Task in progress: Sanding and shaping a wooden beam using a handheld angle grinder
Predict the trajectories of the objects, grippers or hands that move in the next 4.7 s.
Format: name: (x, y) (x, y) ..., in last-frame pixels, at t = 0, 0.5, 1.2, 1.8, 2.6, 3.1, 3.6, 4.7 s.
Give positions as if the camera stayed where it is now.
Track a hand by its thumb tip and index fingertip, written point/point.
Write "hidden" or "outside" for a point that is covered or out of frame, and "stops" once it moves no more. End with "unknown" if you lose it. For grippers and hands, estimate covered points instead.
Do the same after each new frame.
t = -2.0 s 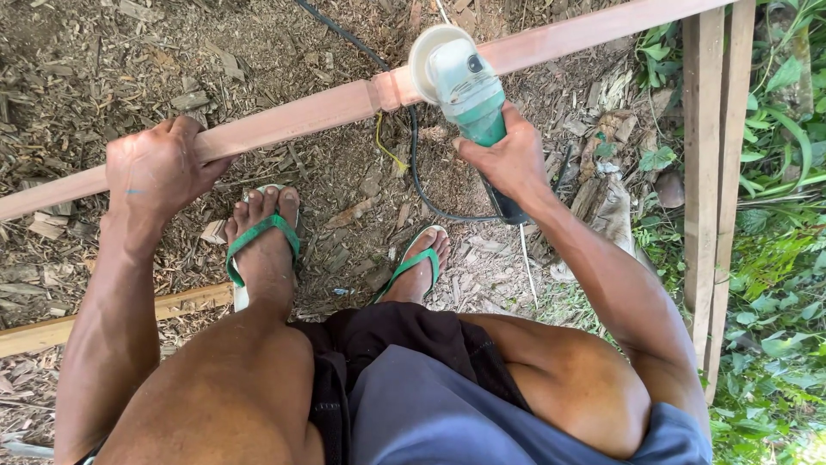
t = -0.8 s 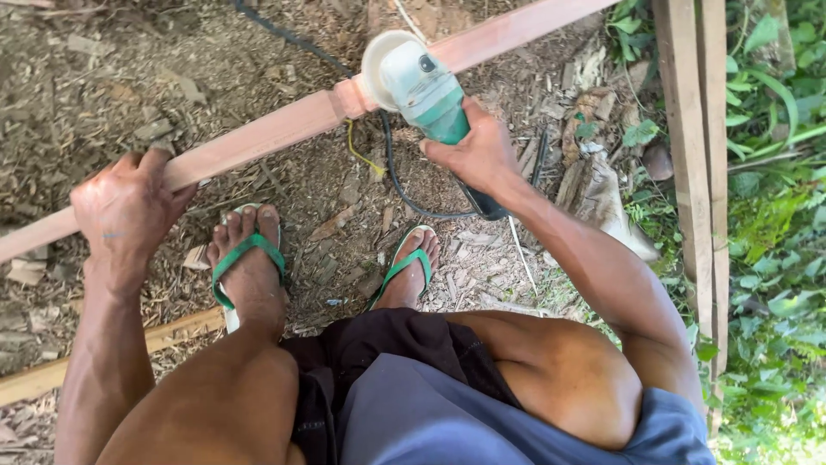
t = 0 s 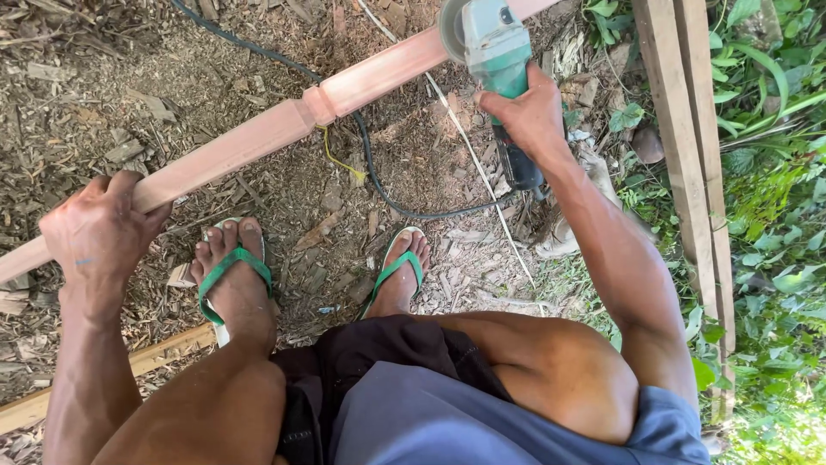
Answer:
carved pinkish wooden beam: (319, 106) (316, 108) (320, 105) (322, 101) (304, 102) (300, 105) (294, 109) (274, 111)
green angle grinder: (503, 78) (551, 55) (483, 88) (419, 123) (519, 95) (560, 68) (597, 49) (629, 67)
left hand: (178, 203)/(135, 190) (176, 205)/(135, 189) (176, 201)/(136, 185) (177, 202)/(134, 181) (166, 193)/(123, 181) (161, 193)/(119, 186) (158, 200)/(119, 177) (112, 218)/(75, 192)
right hand: (477, 97)/(498, 75) (521, 72)/(545, 55) (459, 111)/(482, 85) (406, 157)/(423, 112) (495, 117)/(515, 91) (531, 85)/(550, 70) (568, 65)/(588, 51) (626, 23)/(653, 14)

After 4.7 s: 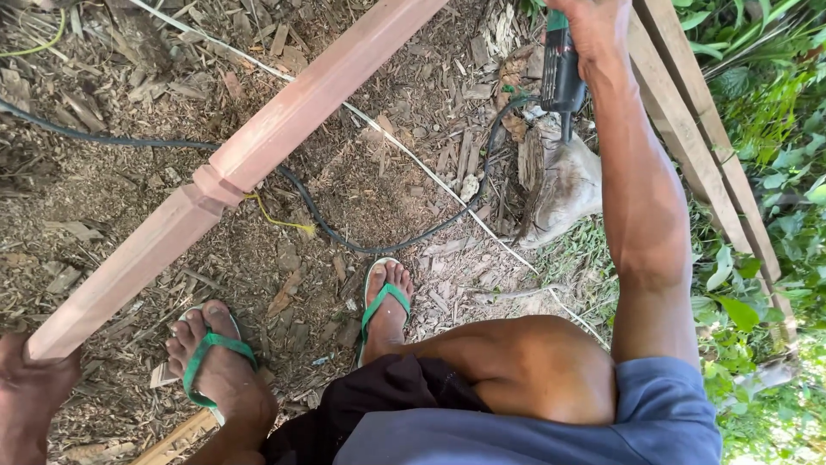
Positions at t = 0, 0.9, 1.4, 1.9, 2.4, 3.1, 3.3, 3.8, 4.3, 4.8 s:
carved pinkish wooden beam: (218, 185) (224, 185) (230, 182) (236, 176) (248, 168) (254, 167) (254, 167) (253, 168) (243, 167) (234, 171)
green angle grinder: (563, 45) (536, 36) (499, 45) (454, 86) (405, 127) (361, 170) (352, 179) (356, 177) (468, 102) (495, 86)
left hand: (85, 344)/(42, 330) (85, 344)/(48, 330) (81, 334)/(55, 341) (61, 340)/(53, 344) (63, 340)/(67, 341) (59, 336)/(69, 339) (63, 336)/(70, 340) (65, 332)/(68, 327) (91, 321)/(51, 326) (101, 342)/(71, 322)
right hand: outside (509, 7)/(533, 2) (472, 55)/(492, 41) (427, 108)/(448, 81) (386, 155)/(405, 124) (344, 205)/(359, 156) (335, 212)/(348, 163) (342, 212)/(354, 163) (443, 122)/(464, 97) (471, 100)/(492, 75)

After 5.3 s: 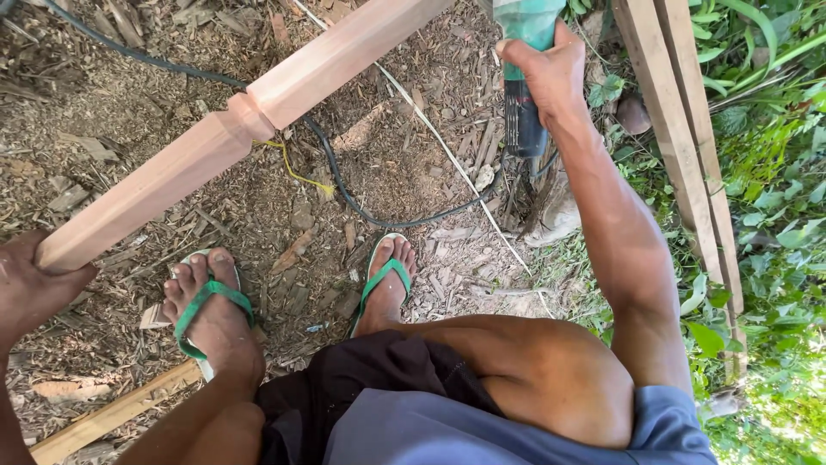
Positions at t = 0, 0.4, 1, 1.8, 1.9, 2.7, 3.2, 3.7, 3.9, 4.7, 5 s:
carved pinkish wooden beam: (252, 116) (259, 116) (269, 111) (275, 107) (274, 106) (256, 114) (238, 128) (238, 122) (238, 127) (254, 118) (258, 115)
green angle grinder: (527, 39) (515, 42) (474, 62) (399, 109) (390, 115) (475, 57) (564, 19) (559, 10) outside (498, 39) (474, 54)
left hand: (95, 267)/(64, 233) (93, 262)/(64, 250) (101, 254)/(69, 249) (102, 254)/(74, 254) (104, 253)/(76, 252) (96, 267)/(66, 231) (93, 280)/(73, 274) (87, 276)/(69, 254) (88, 274)/(72, 249) (90, 268)/(71, 252) (89, 270)/(71, 272)
right hand: (497, 48)/(517, 36) (487, 49)/(506, 39) (447, 84)/(469, 56) (377, 141)/(394, 100) (371, 148)/(387, 105) (450, 84)/(472, 51) outside outside outside (468, 59)/(492, 36) (447, 79)/(470, 50)

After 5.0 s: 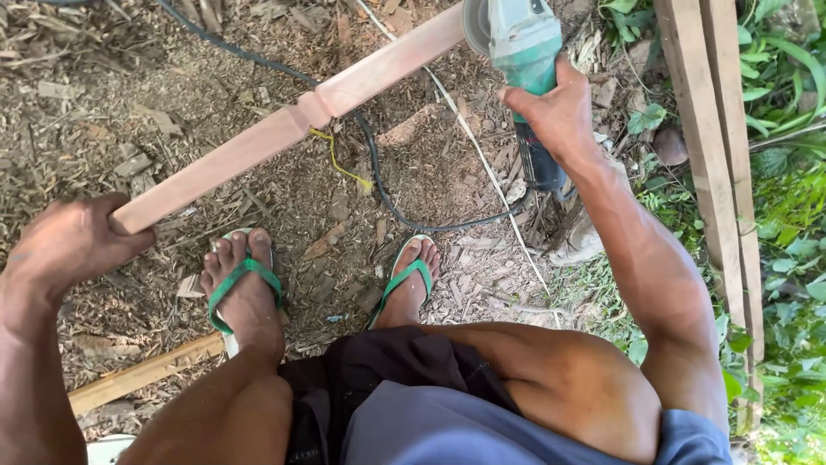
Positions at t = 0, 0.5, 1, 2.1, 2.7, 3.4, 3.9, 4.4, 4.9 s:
carved pinkish wooden beam: (314, 110) (320, 106) (323, 104) (325, 105) (329, 103) (331, 101) (334, 97) stops
green angle grinder: (530, 72) (485, 95) (452, 113) (437, 119) (425, 125) (421, 127) (423, 124) stops
left hand: (144, 237)/(127, 236) (151, 235)/(134, 227) (152, 231)/(133, 223) (153, 232)/(136, 227) (158, 227)/(139, 224) (166, 226)/(142, 219) (166, 224)/(146, 217) (165, 219)/(141, 212) (162, 220)/(140, 206)
right hand: (502, 94)/(526, 68) (461, 125)/(485, 89) (431, 140)/(452, 106) (416, 149)/(436, 114) (409, 158)/(428, 114) (404, 160)/(426, 113) (406, 157)/(429, 111) stops

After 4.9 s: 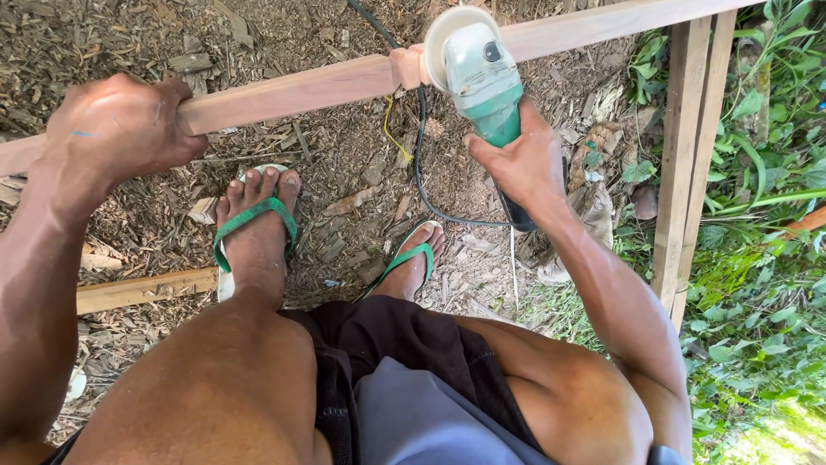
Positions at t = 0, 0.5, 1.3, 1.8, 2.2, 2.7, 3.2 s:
carved pinkish wooden beam: (407, 67) (405, 66) (405, 65) (404, 66) (405, 64) (400, 66) (387, 73)
green angle grinder: (494, 114) (491, 119) (496, 119) (491, 121) (493, 117) (568, 115) (654, 158)
left hand: (196, 137)/(170, 116) (197, 136)/(173, 126) (200, 140)/(161, 147) (200, 139)/(159, 139) (203, 138)/(172, 124) (190, 146)/(146, 140) (186, 147)/(162, 126)
right hand: (468, 138)/(499, 108) (467, 143)/(500, 105) (471, 144)/(504, 115) (469, 145)/(501, 114) (471, 145)/(505, 107) (541, 127)/(560, 111) (630, 169)/(640, 149)

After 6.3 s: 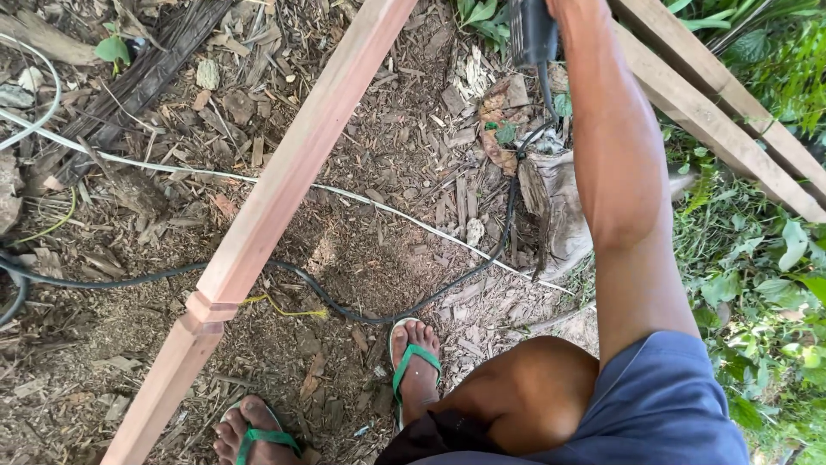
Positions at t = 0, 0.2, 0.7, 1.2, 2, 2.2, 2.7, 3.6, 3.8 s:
carved pinkish wooden beam: hidden hidden (207, 326) (217, 308) (233, 282) (236, 278) (242, 271) stops
green angle grinder: hidden hidden hidden (499, 65) (448, 106) (436, 112) (410, 143) (348, 225) (336, 246)

